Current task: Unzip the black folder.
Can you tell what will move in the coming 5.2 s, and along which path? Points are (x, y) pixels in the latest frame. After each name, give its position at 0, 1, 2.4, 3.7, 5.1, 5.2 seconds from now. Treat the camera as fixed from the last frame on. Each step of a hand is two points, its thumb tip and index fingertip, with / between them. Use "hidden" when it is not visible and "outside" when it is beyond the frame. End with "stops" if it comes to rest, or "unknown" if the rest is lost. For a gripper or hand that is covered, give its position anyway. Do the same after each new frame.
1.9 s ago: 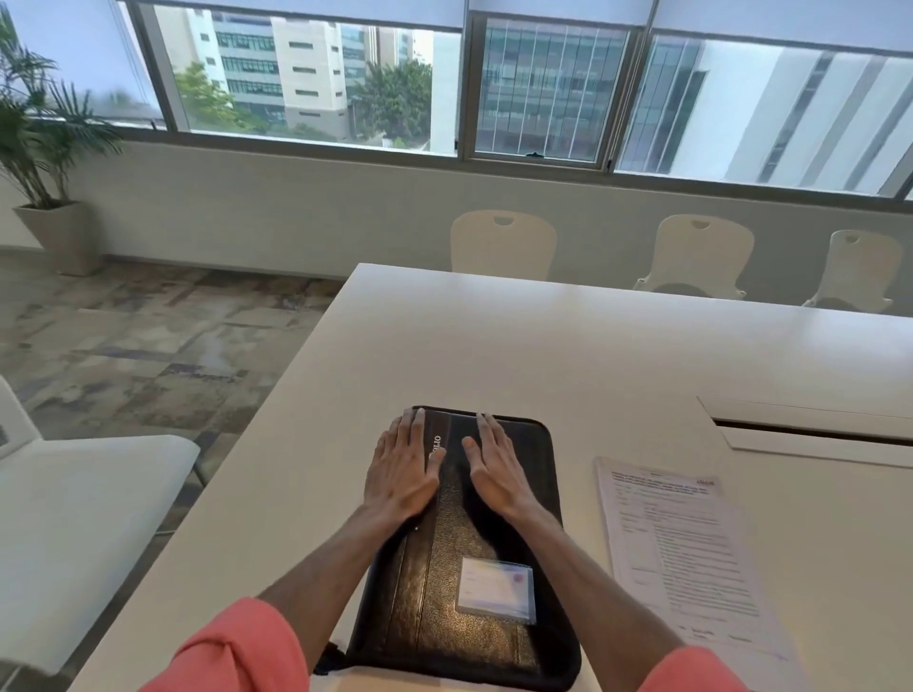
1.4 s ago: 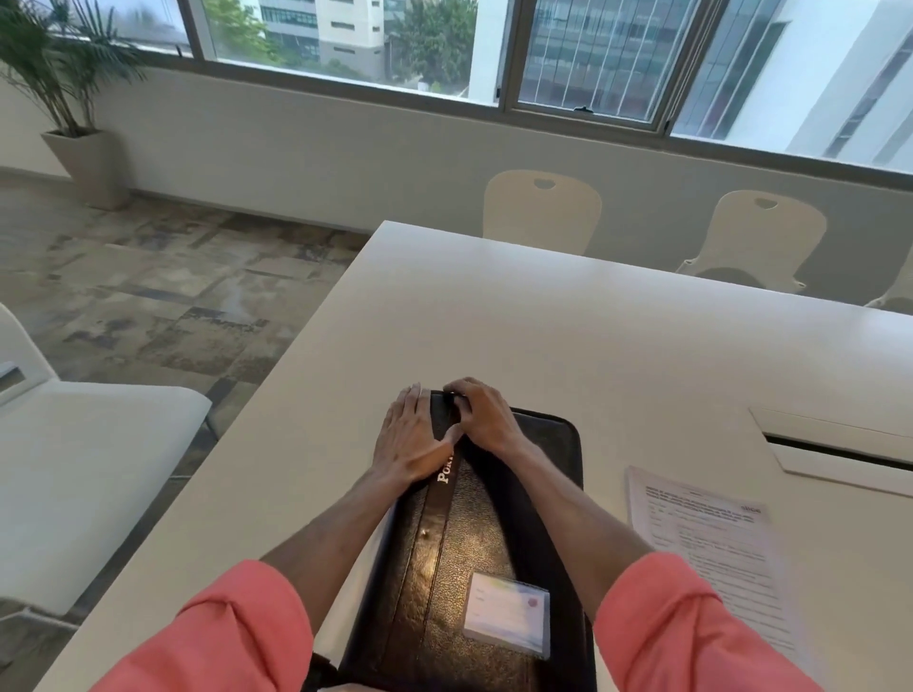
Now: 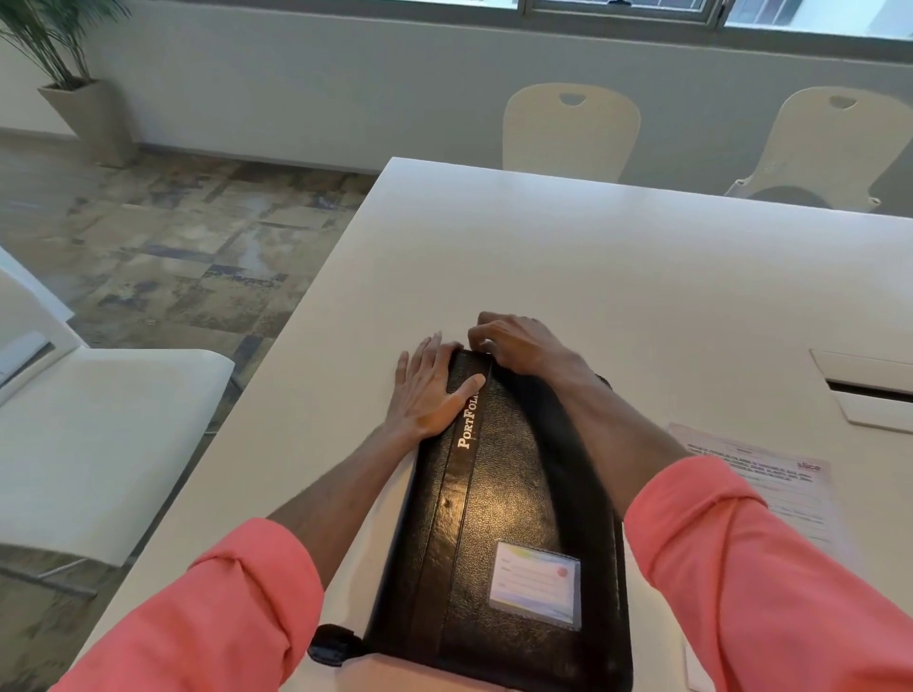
left hand: (479, 375)/(460, 345) (479, 376)/(457, 348) (543, 532)/(548, 475) (466, 571)/(449, 488) (433, 573)/(440, 501) (434, 574)/(441, 502)
right hand: (479, 342)/(479, 347) (629, 382)/(620, 384) (637, 506)/(635, 504) outside outside outside

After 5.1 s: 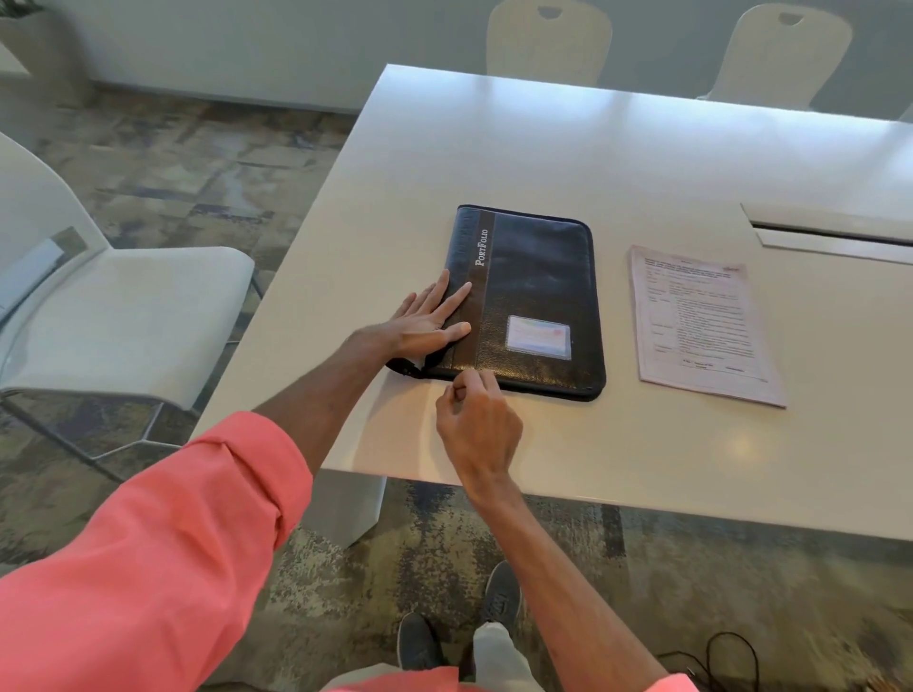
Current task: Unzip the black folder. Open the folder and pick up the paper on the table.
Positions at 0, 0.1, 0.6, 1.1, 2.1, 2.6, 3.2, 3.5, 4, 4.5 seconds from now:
black zippered portfolio folder: (519, 297) (519, 297) (519, 297) (519, 297) (519, 297) (543, 294) (542, 285) (494, 283) (467, 287) (460, 295)
left hand: (466, 325)/(467, 285) (467, 326)/(467, 285) (463, 325)/(465, 286) (464, 324)/(465, 284) (483, 325)/(467, 277) (501, 304)/(481, 274) (535, 122)/(533, 87) (439, 160)/(449, 117) (372, 204)/(331, 181) (361, 264)/(333, 230)
right hand: (452, 389)/(457, 392) (450, 389)/(454, 391) (444, 396)/(448, 394) (402, 391)/(410, 383) (594, 338)/(617, 327) (620, 326)/(630, 319) (542, 169)/(521, 156) (449, 211)/(438, 158) (394, 252)/(379, 201) (498, 287)/(479, 265)

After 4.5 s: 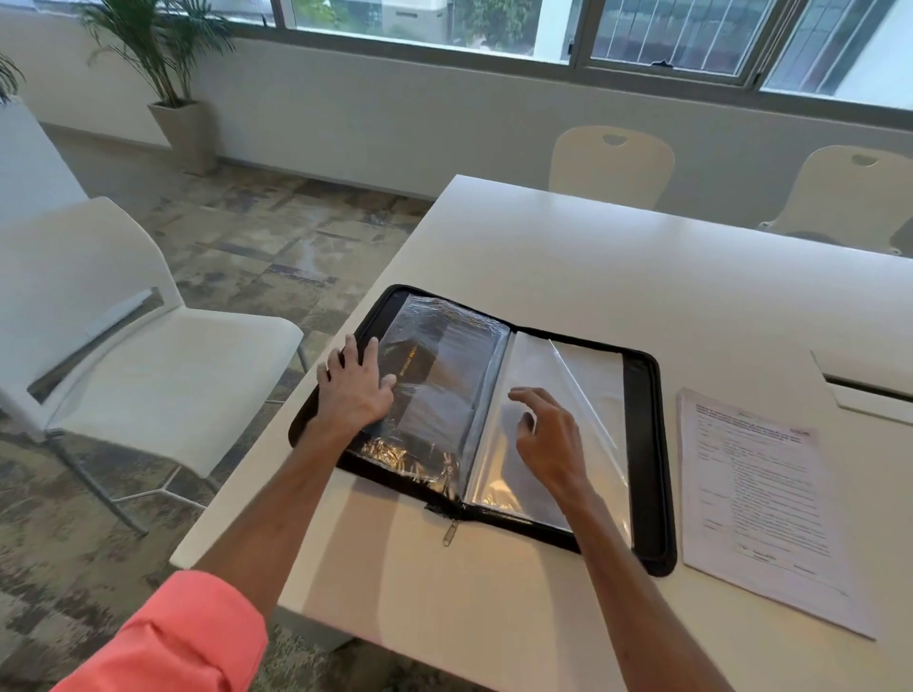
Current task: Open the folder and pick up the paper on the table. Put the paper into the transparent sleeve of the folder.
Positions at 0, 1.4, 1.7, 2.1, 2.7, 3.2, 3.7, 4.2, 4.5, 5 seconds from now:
printed paper document: (765, 502) (765, 502) (765, 502) (765, 502) (775, 508) (785, 509) (896, 430) (912, 433) (888, 413) (744, 372)
left hand: (390, 375)/(370, 338) (652, 400)/(629, 357) (714, 451)/(680, 421) (727, 457)/(687, 441) (713, 460)/(684, 438) (714, 457)/(686, 434) (806, 381)/(812, 372) (806, 423)/(810, 402) (790, 404)/(794, 394) (668, 364)/(676, 356)
right hand: (527, 422)/(509, 396) (747, 467)/(760, 447) (816, 498)/(836, 491) (819, 499)/(848, 506) (829, 493)/(831, 495) (840, 497)/(820, 487) outside (899, 476)/(904, 458) (897, 454)/(892, 438) (777, 383)/(758, 371)

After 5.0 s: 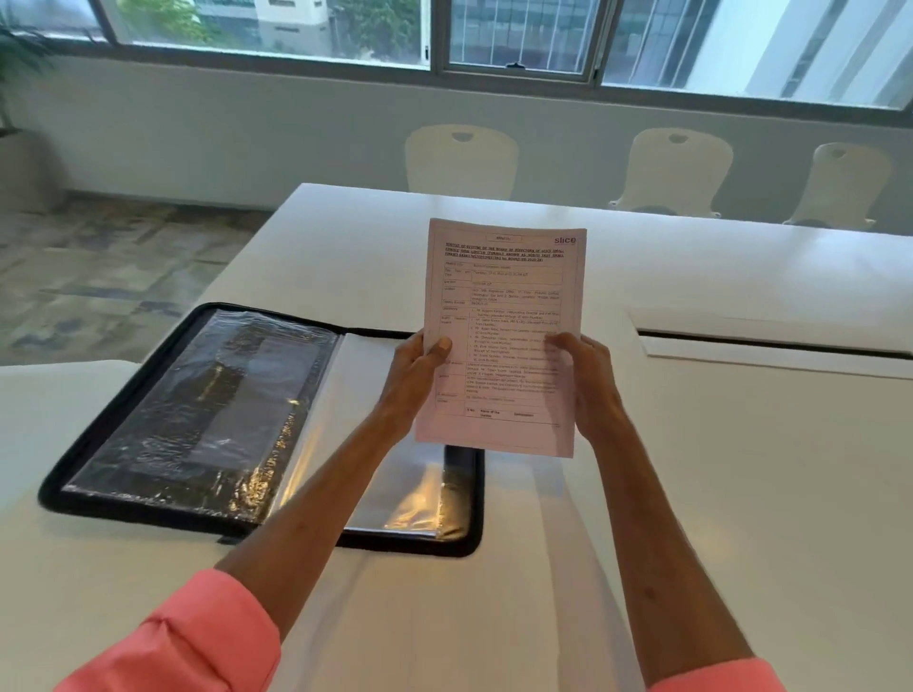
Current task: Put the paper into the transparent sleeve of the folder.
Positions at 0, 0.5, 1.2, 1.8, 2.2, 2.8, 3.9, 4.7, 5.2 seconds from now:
printed paper document: (502, 337) (407, 338) (432, 290) (490, 264) (489, 263) (477, 226) (415, 254) (423, 270) (420, 266)
left hand: (448, 341)/(460, 332) (355, 339)/(371, 329) (316, 314)/(337, 329) (396, 364)/(393, 333) (388, 364)/(388, 353) (392, 368)/(386, 329) (391, 362)/(384, 340) (351, 330)/(354, 330) (345, 328)/(344, 325)
right hand: (548, 342)/(536, 334) (446, 328)/(444, 327) (461, 308)/(466, 309) (500, 295)/(508, 285) (497, 295)/(505, 286) (490, 262)/(495, 256) (444, 273)/(444, 274) (451, 282)/(450, 281) (445, 277)/(446, 275)

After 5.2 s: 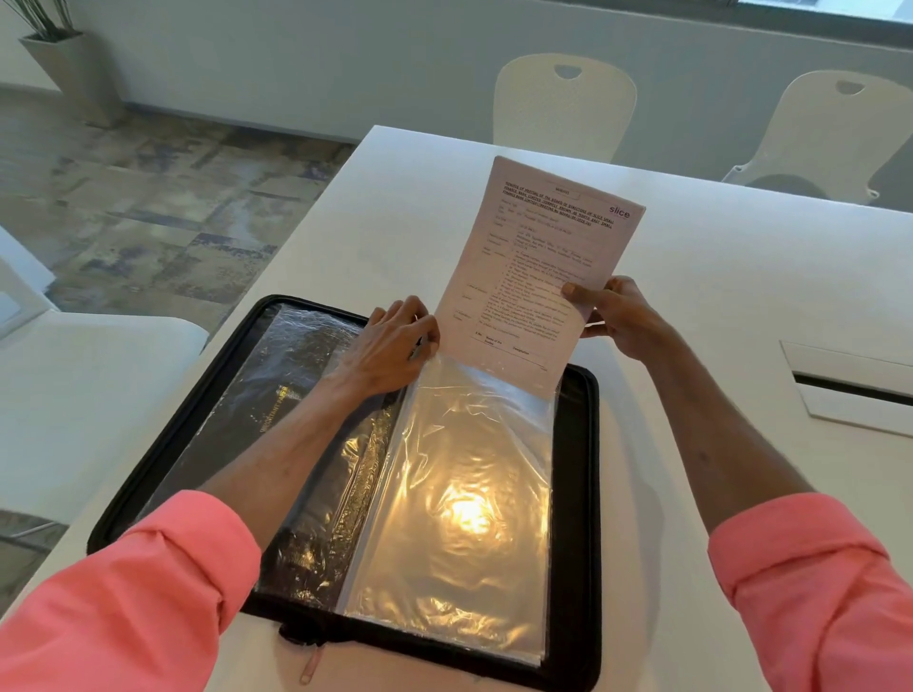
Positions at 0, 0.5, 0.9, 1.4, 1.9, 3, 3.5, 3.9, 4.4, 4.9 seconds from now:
left hand: (433, 343)/(431, 337) (526, 387)/(520, 372) (501, 366)/(480, 367) (426, 340)/(426, 340) (424, 341)/(427, 342) (428, 349)/(429, 343) (429, 349)/(428, 342) (427, 347)/(428, 342) (421, 341)/(423, 339) (429, 348)/(432, 343)

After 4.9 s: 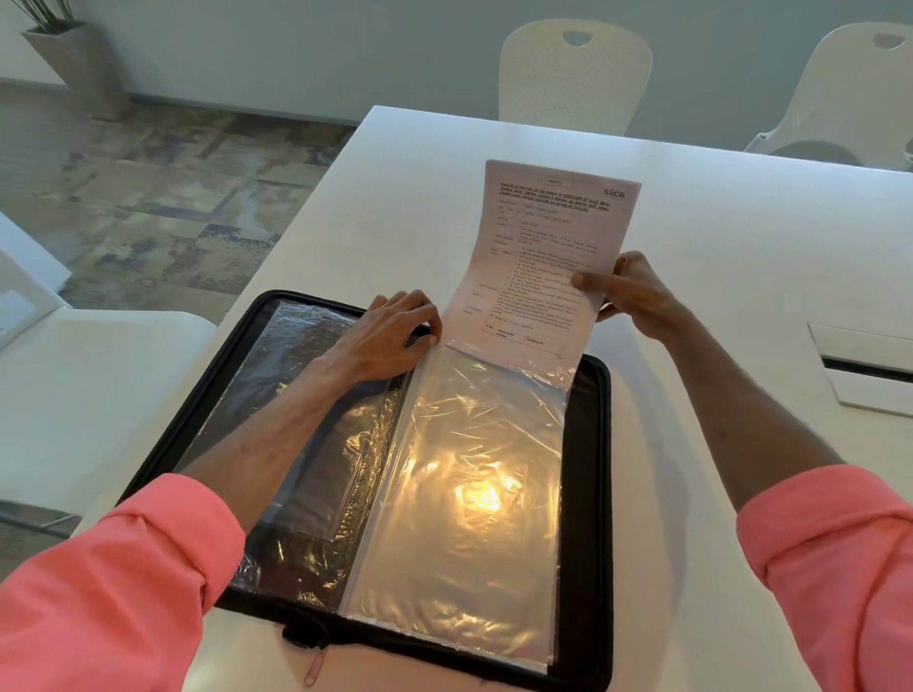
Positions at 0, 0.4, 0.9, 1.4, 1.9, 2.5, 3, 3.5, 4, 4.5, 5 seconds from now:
printed paper document: (535, 273) (558, 254) (555, 253) (557, 259) (540, 265) (536, 277) (525, 282) (513, 288) (499, 326) (496, 338) (490, 370)
left hand: (432, 339)/(435, 334) (439, 344)/(440, 335) (458, 348)/(454, 343) (451, 347)/(447, 342) (427, 331)/(428, 332) (448, 336)/(453, 328) (482, 349)/(487, 345) (563, 372)/(549, 362) (567, 353)/(558, 348) (479, 349)/(476, 344) (476, 348)/(473, 343)
right hand: (576, 282)/(572, 273) (585, 279)/(581, 274) (583, 277)/(578, 271) (587, 281)/(580, 271) (574, 287)/(568, 274) (572, 288)/(567, 276) (565, 290)/(560, 278) (553, 293)/(550, 283) (550, 326)/(540, 313) (550, 277)/(543, 275) (551, 301)/(545, 291)

